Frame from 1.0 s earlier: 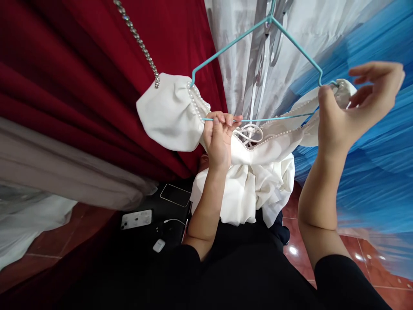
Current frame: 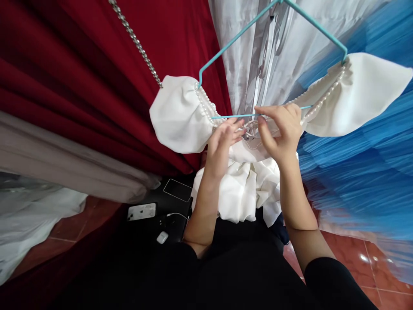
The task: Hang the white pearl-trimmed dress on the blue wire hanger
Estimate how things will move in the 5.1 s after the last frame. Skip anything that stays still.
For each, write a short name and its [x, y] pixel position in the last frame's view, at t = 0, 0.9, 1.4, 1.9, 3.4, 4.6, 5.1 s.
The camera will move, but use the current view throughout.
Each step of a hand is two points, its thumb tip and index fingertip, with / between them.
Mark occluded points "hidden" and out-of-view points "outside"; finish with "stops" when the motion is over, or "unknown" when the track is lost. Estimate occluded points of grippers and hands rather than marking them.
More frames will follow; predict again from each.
light blue wire hanger: [272, 65] [264, 66] [255, 62] [251, 63] [277, 66] [288, 63] [273, 64]
white pearl-trimmed dress: [247, 160] [241, 162] [243, 163] [248, 161] [236, 165] [241, 165] [246, 163]
left hand: [233, 123]/[241, 121] [147, 103]/[149, 100] [218, 109]/[226, 109] [209, 111]/[216, 108] [161, 84]/[164, 77] [245, 118]/[262, 118] [235, 121]/[252, 122]
right hand: [258, 118]/[250, 112] [261, 124]/[248, 116] [264, 116]/[261, 102] [391, 69]/[393, 47] [270, 122]/[262, 119] [291, 125]/[284, 117] unknown

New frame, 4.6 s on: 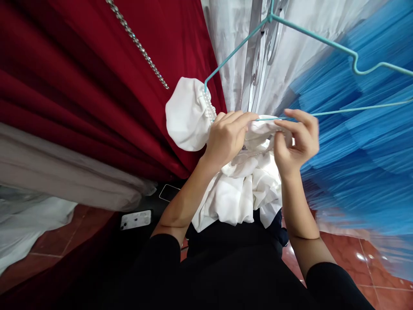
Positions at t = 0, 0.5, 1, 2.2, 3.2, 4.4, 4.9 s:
light blue wire hanger: [281, 73] [266, 73] [269, 74] [259, 71] [248, 73] [245, 71] [249, 74]
white pearl-trimmed dress: [239, 168] [244, 166] [248, 164] [238, 161] [246, 165] [249, 163] [245, 167]
left hand: [242, 122]/[258, 123] [232, 126]/[248, 126] [236, 126]/[252, 126] [138, 82]/[138, 78] [218, 123]/[221, 116] [214, 122]/[216, 114] [216, 121]/[218, 113]

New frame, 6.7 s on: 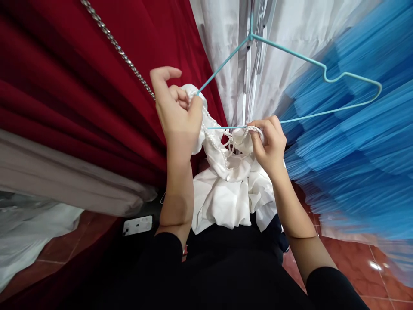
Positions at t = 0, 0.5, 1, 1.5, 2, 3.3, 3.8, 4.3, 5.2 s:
light blue wire hanger: [261, 84] [262, 82] [253, 82] [246, 85] [243, 82] [248, 80] [245, 84] [237, 82] [230, 82]
white pearl-trimmed dress: [231, 172] [231, 173] [238, 169] [243, 164] [238, 164] [237, 166] [235, 165] [233, 169] [239, 172]
left hand: [191, 102]/[186, 75] [232, 125]/[238, 126] [206, 110]/[215, 134] [203, 110]/[213, 135] [203, 109]/[212, 132] [200, 105]/[193, 94] [149, 111]/[143, 111] [208, 122]/[211, 114] [198, 112]/[198, 114]
right hand: [252, 128]/[247, 128] [250, 126]/[245, 126] [314, 130]/[322, 121] [344, 97]/[344, 90] [299, 86]/[294, 78] [245, 125]/[237, 120] [250, 131]/[238, 124] [257, 129]/[248, 119] [279, 133]/[284, 141]

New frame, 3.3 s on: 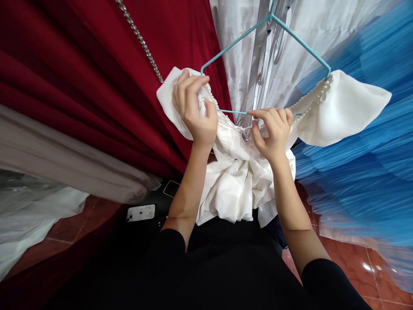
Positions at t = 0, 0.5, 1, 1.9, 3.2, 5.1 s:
light blue wire hanger: [266, 71] [262, 74] [256, 72] [247, 71] [274, 73] [267, 72]
white pearl-trimmed dress: [245, 162] [242, 161] [243, 165] [248, 168] [238, 168] hidden
left hand: [211, 96]/[205, 83] [159, 99]/[152, 98] [221, 113]/[223, 105] [209, 103]/[209, 105] [184, 87]/[189, 71] [249, 121]/[260, 124]
right hand: [257, 120]/[249, 114] [262, 126]/[250, 118] [271, 125]/[262, 114] [293, 131]/[296, 139] [277, 114]/[276, 122] unknown

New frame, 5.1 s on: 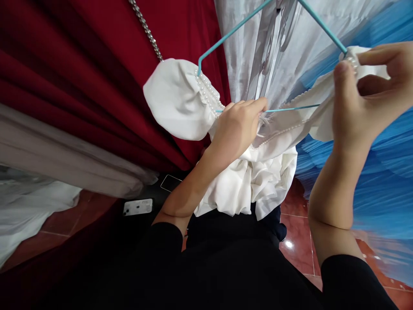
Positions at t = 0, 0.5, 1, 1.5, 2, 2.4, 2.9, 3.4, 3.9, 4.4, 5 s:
light blue wire hanger: [274, 60] [275, 55] [278, 57] [263, 57] [248, 57] [252, 54] [265, 61] [281, 63] [286, 62] stops
white pearl-trimmed dress: hidden [246, 160] [243, 153] [247, 161] [251, 160] [252, 159] [248, 161] [238, 162] [240, 163] [241, 164] [252, 160]
left hand: [253, 114]/[264, 119] [252, 108]/[260, 102] [151, 45]/[146, 48] [233, 114]/[227, 100] [223, 110]/[230, 108] [223, 108]/[227, 106] [223, 116]/[219, 111] [149, 87]/[133, 66] [199, 49]/[186, 47] [225, 97]/[233, 96] [245, 118]/[264, 119]

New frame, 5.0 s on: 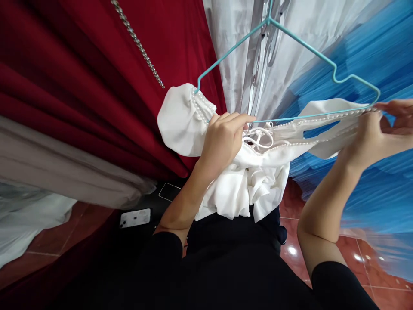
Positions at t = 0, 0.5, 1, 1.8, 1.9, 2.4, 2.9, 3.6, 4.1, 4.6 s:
light blue wire hanger: [271, 77] [265, 75] [264, 75] [266, 75] [265, 73] [256, 75] [250, 71] [246, 73] [268, 76] [277, 77]
white pearl-trimmed dress: [248, 164] [249, 163] [245, 161] [239, 159] [239, 158] [239, 163] [245, 160] [247, 164] [244, 163] [235, 164]
left hand: [239, 124]/[257, 124] [239, 125]/[254, 125] [241, 123]/[254, 125] [194, 88]/[183, 76] [181, 80]/[177, 72] [205, 118]/[200, 109] [212, 110]/[214, 105] [214, 112]/[214, 113] [221, 127]/[214, 123] [143, 67]/[133, 75]
right hand: [363, 117]/[378, 106] [357, 77]/[359, 64] unknown

